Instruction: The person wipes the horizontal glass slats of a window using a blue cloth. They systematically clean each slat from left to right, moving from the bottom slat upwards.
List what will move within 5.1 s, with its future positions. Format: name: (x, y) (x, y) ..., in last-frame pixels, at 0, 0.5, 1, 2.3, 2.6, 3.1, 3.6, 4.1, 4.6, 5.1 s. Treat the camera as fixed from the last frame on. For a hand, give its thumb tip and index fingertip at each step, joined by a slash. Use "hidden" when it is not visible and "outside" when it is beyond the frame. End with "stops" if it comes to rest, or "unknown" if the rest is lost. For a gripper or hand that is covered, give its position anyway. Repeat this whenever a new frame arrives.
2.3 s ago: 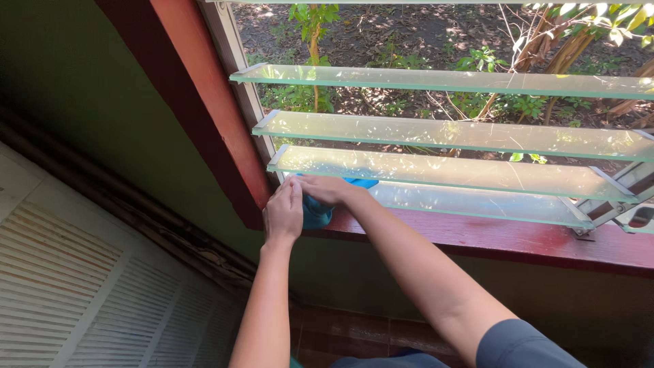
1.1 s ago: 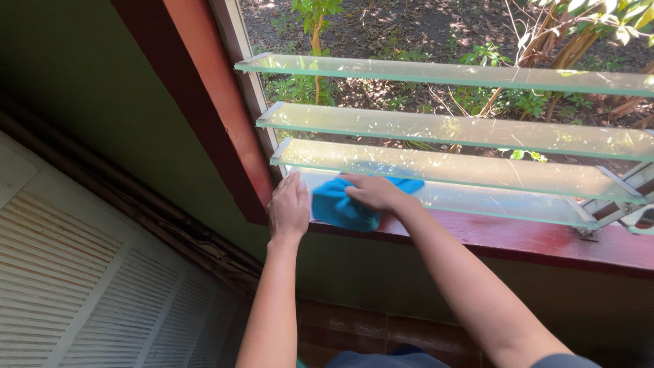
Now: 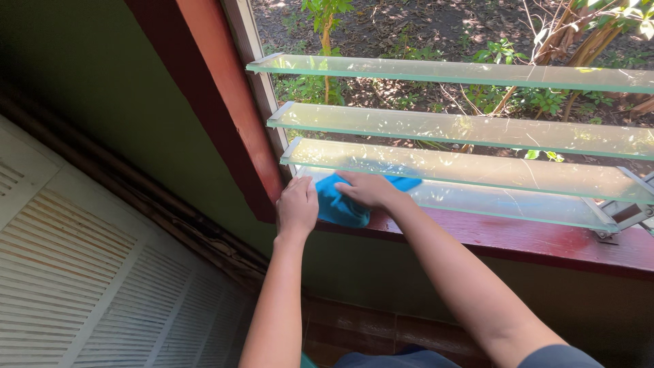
blue cloth: (345, 200) (404, 204) (334, 199) (328, 198) (331, 203) (331, 206) (344, 197) (380, 197) (408, 205) (508, 216)
left hand: (309, 185)/(310, 177) (315, 193)/(313, 180) (309, 199)/(301, 167) (308, 199)/(311, 174) (312, 193)/(304, 165) (307, 179)/(300, 164) (314, 186)/(311, 173) (314, 189)/(312, 178) (343, 187)/(335, 172) (344, 188)/(337, 176)
right hand: (339, 186)/(339, 171) (404, 187)/(406, 182) (320, 181)/(321, 172) (322, 182)/(324, 170) (312, 171)/(326, 168) (309, 180)/(314, 171) (337, 178)/(351, 180) (383, 182)/(389, 185) (421, 192)/(423, 184) (516, 196)/(532, 192)

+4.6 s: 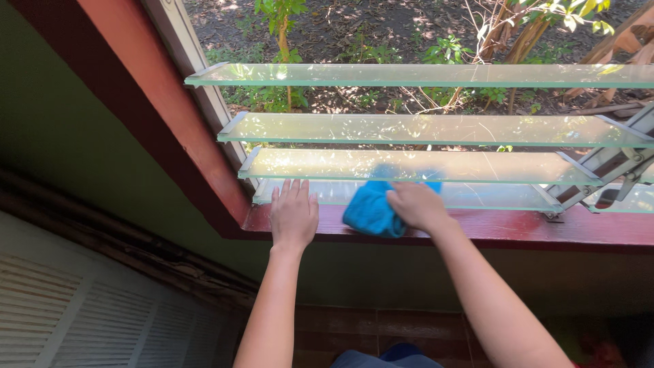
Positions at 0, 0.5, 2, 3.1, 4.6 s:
blue cloth: (380, 205) (475, 206) (459, 217) (467, 215) (497, 220)
right hand: (391, 192)/(392, 183) (480, 186)/(495, 180) (461, 198)/(452, 186) (451, 182)/(469, 182) (495, 184)/(501, 183)

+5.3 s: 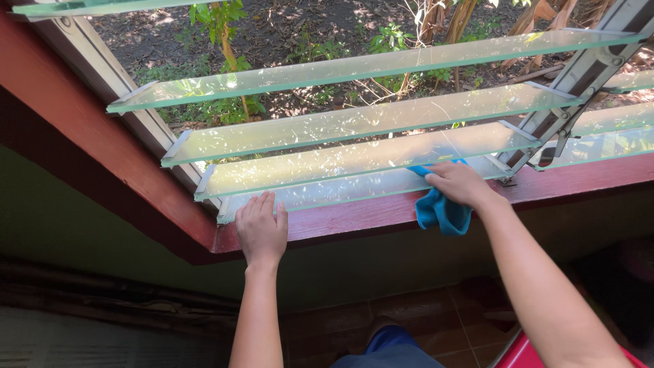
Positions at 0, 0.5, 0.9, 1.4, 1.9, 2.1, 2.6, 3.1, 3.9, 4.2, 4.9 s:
blue cloth: (442, 203) (419, 203) (347, 213) (409, 204) (435, 199) (445, 194) (452, 196) (456, 199) (452, 201) (454, 196) (465, 197)
left hand: (280, 204)/(271, 194) (279, 203)/(269, 193) (277, 204)/(268, 193) (280, 204)/(270, 193) (323, 193)/(308, 187) (342, 193)/(334, 181) (345, 194)/(336, 183) (346, 196)/(337, 184) (355, 196)/(339, 182) stops
right hand: (429, 173)/(427, 166) (407, 175)/(410, 178) (327, 188)/(332, 187) (399, 173)/(406, 174) (439, 173)/(438, 166) (441, 163)/(448, 162) (451, 168)/(455, 164) (456, 173)/(454, 160) (438, 170)/(435, 161) (453, 176)/(446, 161) (460, 169)/(455, 158)

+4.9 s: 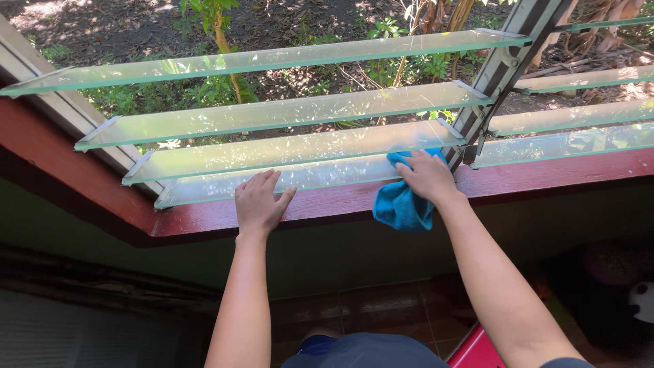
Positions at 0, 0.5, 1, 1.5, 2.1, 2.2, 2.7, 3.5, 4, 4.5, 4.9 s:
blue cloth: (405, 194) (392, 194) (388, 193) (379, 196) (382, 195) (394, 195) (377, 195) (366, 201) (371, 203) (329, 206) (391, 198)
right hand: (398, 167)/(400, 156) (388, 180)/(381, 164) (376, 177)/(368, 164) (362, 181)/(356, 171) (372, 180)/(366, 167) (386, 168)/(388, 154) (366, 181)/(360, 171) (340, 170)/(349, 166) (364, 172)/(368, 163) (320, 185)/(319, 177) (375, 165)/(384, 158)

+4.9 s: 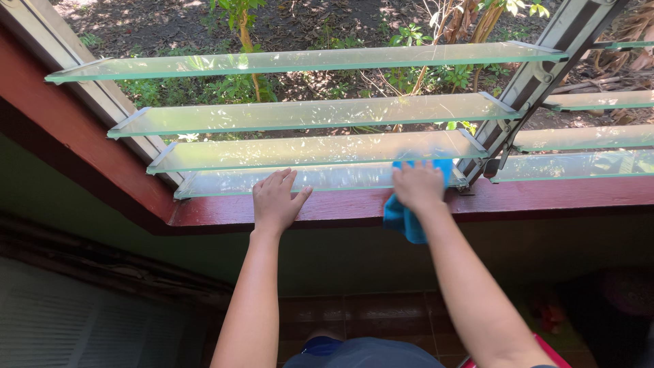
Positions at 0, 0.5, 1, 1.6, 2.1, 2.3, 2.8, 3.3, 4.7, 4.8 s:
blue cloth: (411, 204) (349, 206) (390, 206) (370, 198) (337, 204) (294, 205) (333, 197) (296, 200) (349, 191) (351, 188)
left hand: (309, 190)/(294, 174) (309, 190)/(295, 173) (309, 189)/(294, 172) (359, 188)/(346, 166) (345, 182)/(337, 169) (299, 178)/(294, 170) (387, 180)/(379, 166) (329, 182)/(319, 166) (358, 175)/(346, 165) (376, 179)/(361, 166)
right hand: (397, 170)/(406, 163) (335, 185)/(336, 177) (360, 173)/(370, 167) (413, 179)/(412, 172) stops

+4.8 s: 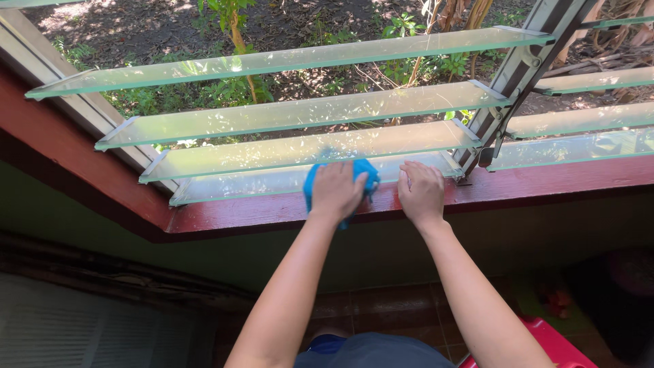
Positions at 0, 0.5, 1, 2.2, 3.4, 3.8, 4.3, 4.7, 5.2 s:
blue cloth: (341, 186) (334, 190) (304, 191) (386, 177) (365, 177) (280, 185) (342, 178) (289, 185) (268, 181)
left hand: (365, 176)/(351, 164) (343, 169)/(329, 171) (292, 191)/(305, 171) (394, 176)/(380, 162) (375, 176)/(359, 160) (278, 174)/(268, 174) (352, 175)/(333, 166) (294, 180)/(280, 167) (276, 176)/(260, 176)

